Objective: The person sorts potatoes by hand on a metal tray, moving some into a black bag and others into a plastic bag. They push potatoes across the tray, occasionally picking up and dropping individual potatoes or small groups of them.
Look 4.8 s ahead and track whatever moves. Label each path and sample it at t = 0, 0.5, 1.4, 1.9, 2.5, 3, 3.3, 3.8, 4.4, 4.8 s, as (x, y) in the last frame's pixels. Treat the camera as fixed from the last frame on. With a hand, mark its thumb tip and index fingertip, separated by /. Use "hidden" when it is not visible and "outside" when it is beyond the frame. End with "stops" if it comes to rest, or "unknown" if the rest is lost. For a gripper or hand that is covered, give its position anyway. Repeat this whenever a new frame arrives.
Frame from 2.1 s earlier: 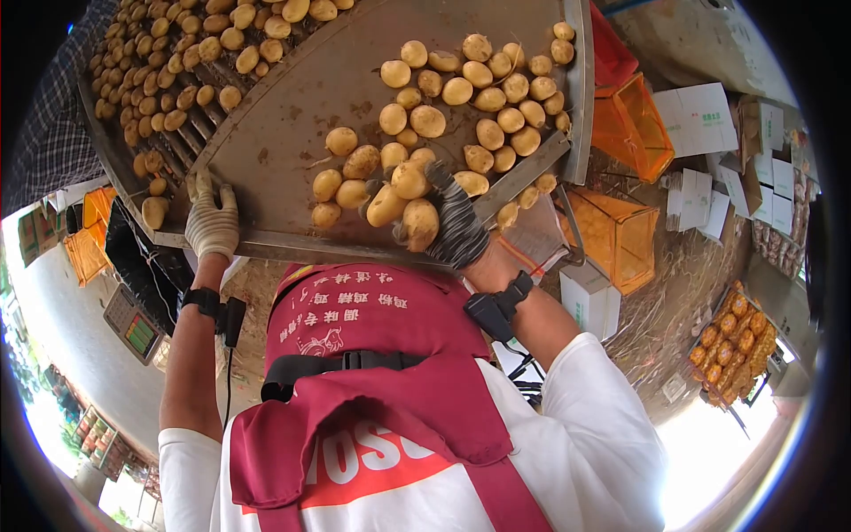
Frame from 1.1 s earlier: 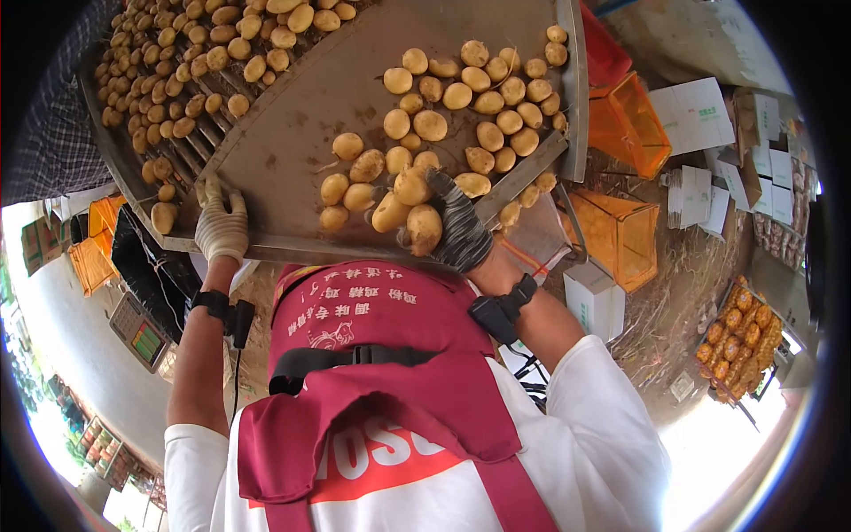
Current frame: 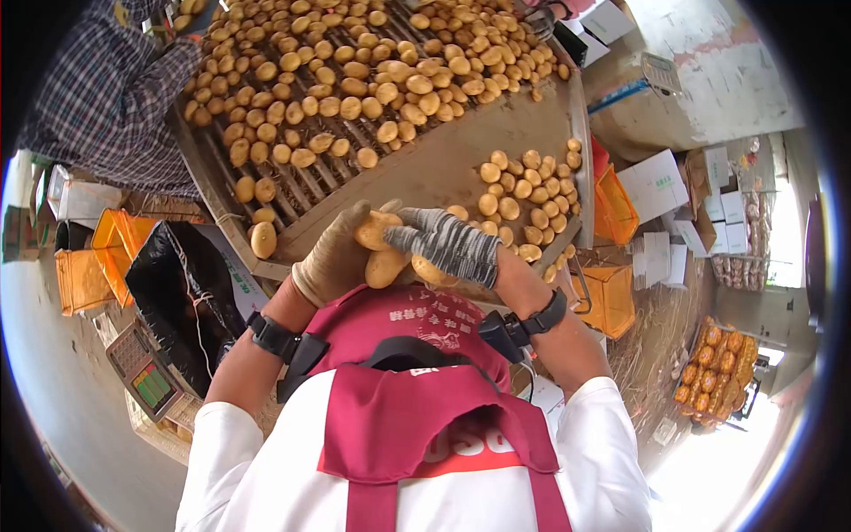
pair of large potatoes: (382, 249) (335, 253) (331, 248) (330, 241) (338, 240) (340, 238) (340, 238) (343, 238) (271, 270) (195, 335)
large blemished potato: (431, 269) (391, 264) (378, 240) (383, 242) (404, 218) (410, 208) (452, 211) (448, 220) stops
left hand: (351, 199)/(406, 205) (311, 217)/(360, 224) (313, 215)/(361, 219) (316, 212)/(360, 214) (319, 217)/(363, 204) (320, 213)/(362, 201) (318, 210)/(363, 204) (327, 215)/(367, 206) (235, 259)/(284, 226) (173, 328)/(188, 323)
right hand: (390, 234)/(382, 232) (343, 227)/(345, 240) (347, 217)/(356, 222) (355, 217)/(352, 222) (433, 166)/(395, 186) (420, 175)/(396, 189) (443, 186)/(446, 181) (447, 226)/(452, 212) stops

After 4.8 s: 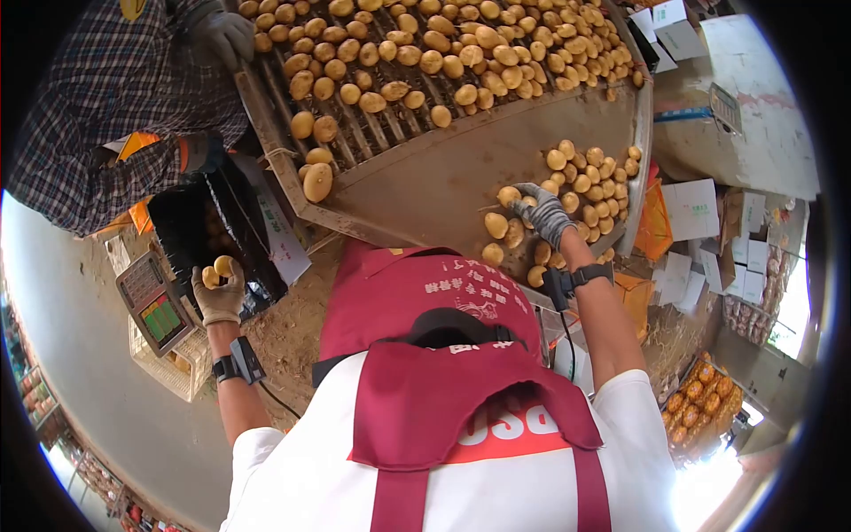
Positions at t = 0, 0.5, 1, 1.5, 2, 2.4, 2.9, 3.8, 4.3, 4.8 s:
large blemished potato: (509, 197) (511, 196) (552, 226) (566, 272) (545, 307) (567, 269) (592, 273) (590, 246) (587, 229) (607, 244)
handful of potatoes: hidden hidden hidden hidden hidden hidden hidden hidden (599, 243) (614, 264)
left hand: (195, 263)/(212, 258) (396, 215)/(396, 185) (396, 187)/(416, 175) (393, 175)/(416, 166) (395, 176)/(421, 170) (386, 176)/(411, 166) (407, 182)/(394, 155) (429, 195)/(412, 162) stops
right hand: (510, 204)/(514, 190) (516, 199)/(521, 189) (588, 215)/(561, 204) (590, 266)/(573, 256) (559, 292)/(550, 287) (591, 257)/(574, 255) (607, 261)/(599, 256) (573, 236)/(573, 218) (599, 230)/(589, 218) (622, 247)/(602, 233)

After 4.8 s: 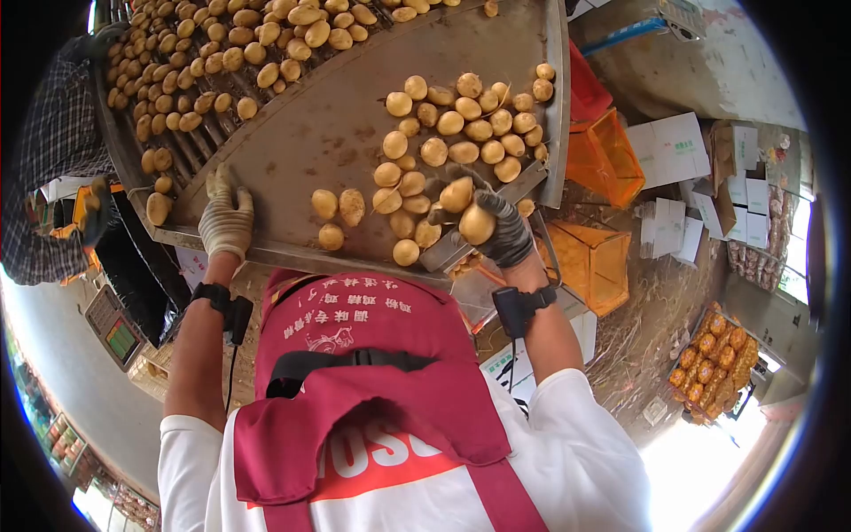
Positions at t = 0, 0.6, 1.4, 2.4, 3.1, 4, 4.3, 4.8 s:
large blemished potato: (456, 196) (416, 186) (445, 181) (572, 264) hidden hidden hidden hidden
handful of potatoes: (476, 222) (429, 196) (445, 215) (556, 282) hidden hidden hidden hidden
pile of yellow potatoes: (452, 140) (452, 140) (452, 140) (452, 140) (452, 140) (448, 150) (433, 158) (422, 179)
right hand: (479, 196)/(451, 181) (413, 199)/(416, 172) (476, 175)/(434, 168) (591, 270)/(567, 253) (560, 207)/(562, 193) (385, 93)/(396, 56) (369, 180)/(381, 127) (487, 128)/(512, 105)

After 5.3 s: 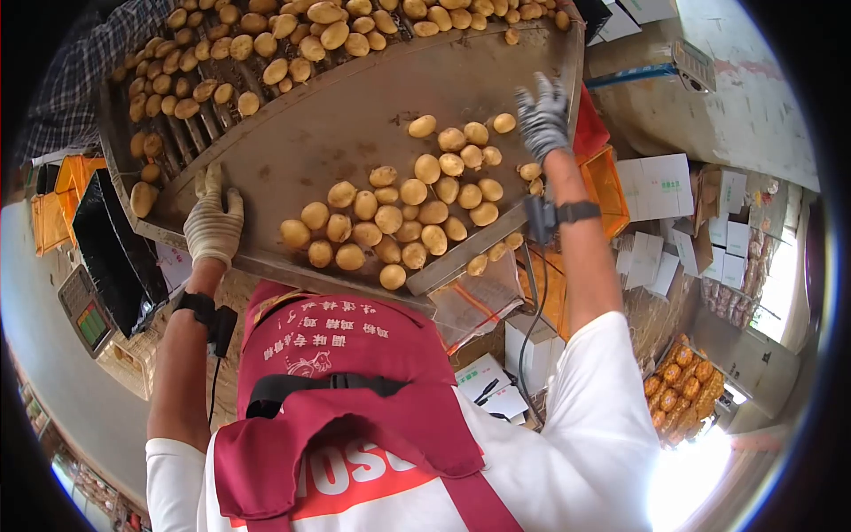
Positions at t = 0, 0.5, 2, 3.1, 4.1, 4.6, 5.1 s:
pile of yellow potatoes: (406, 202) (405, 203) (418, 200) (400, 202) (372, 206) (390, 208) (398, 207)
right hand: (514, 92)/(536, 76) (451, 137)/(465, 114) (535, 163)/(537, 144) (468, 230)/(459, 211) (409, 112)/(395, 91) (475, 166)/(466, 141) (524, 208)/(524, 195)

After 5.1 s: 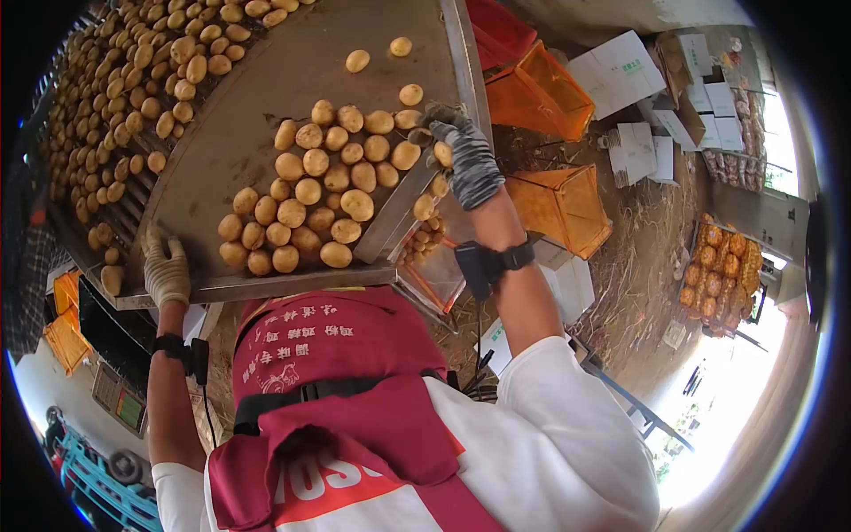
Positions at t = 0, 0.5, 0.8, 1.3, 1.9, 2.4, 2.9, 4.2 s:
flat metal gate bar: (403, 199) (403, 199) (403, 199) (403, 199) (407, 191) (347, 29) (346, 86) (359, 102)
pile of yellow potatoes: (312, 180) (312, 180) (312, 180) (312, 180) (312, 180) (312, 180) (312, 180) (340, 192)
small potato: (443, 153) (582, 210) (519, 218) (553, 9) hidden hidden hidden hidden
right hand: (433, 127)/(429, 114) (588, 196)/(581, 197) (530, 200)/(526, 203) (567, 56)/(556, 53) (395, 198)/(391, 185) (343, 36)/(327, 13) (341, 95)/(325, 72) (252, 269)/(231, 247)

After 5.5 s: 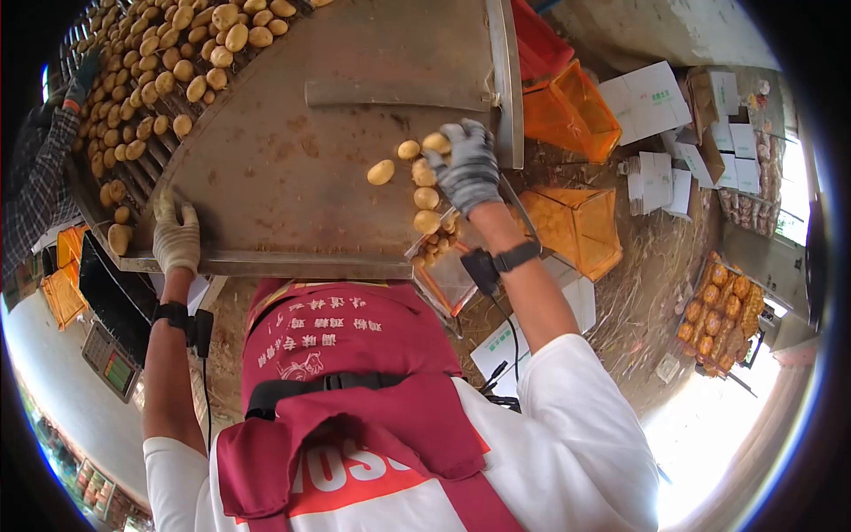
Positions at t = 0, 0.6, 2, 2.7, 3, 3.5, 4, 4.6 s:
flat metal gate bar: (396, 94) (396, 94) (396, 94) (396, 94) (396, 96) (429, 194) (432, 191) (436, 187)
pile of yellow potatoes: (420, 173) (406, 166) hidden (436, 247) (436, 247) (436, 247) (436, 247) hidden
right hand: (429, 155)/(445, 132) (388, 189)/(391, 152) (373, 189)/(381, 158) (494, 140)/(497, 103) (406, 98)/(394, 81) (427, 194)/(418, 183) (435, 197)/(423, 181) (378, 170)/(402, 138)

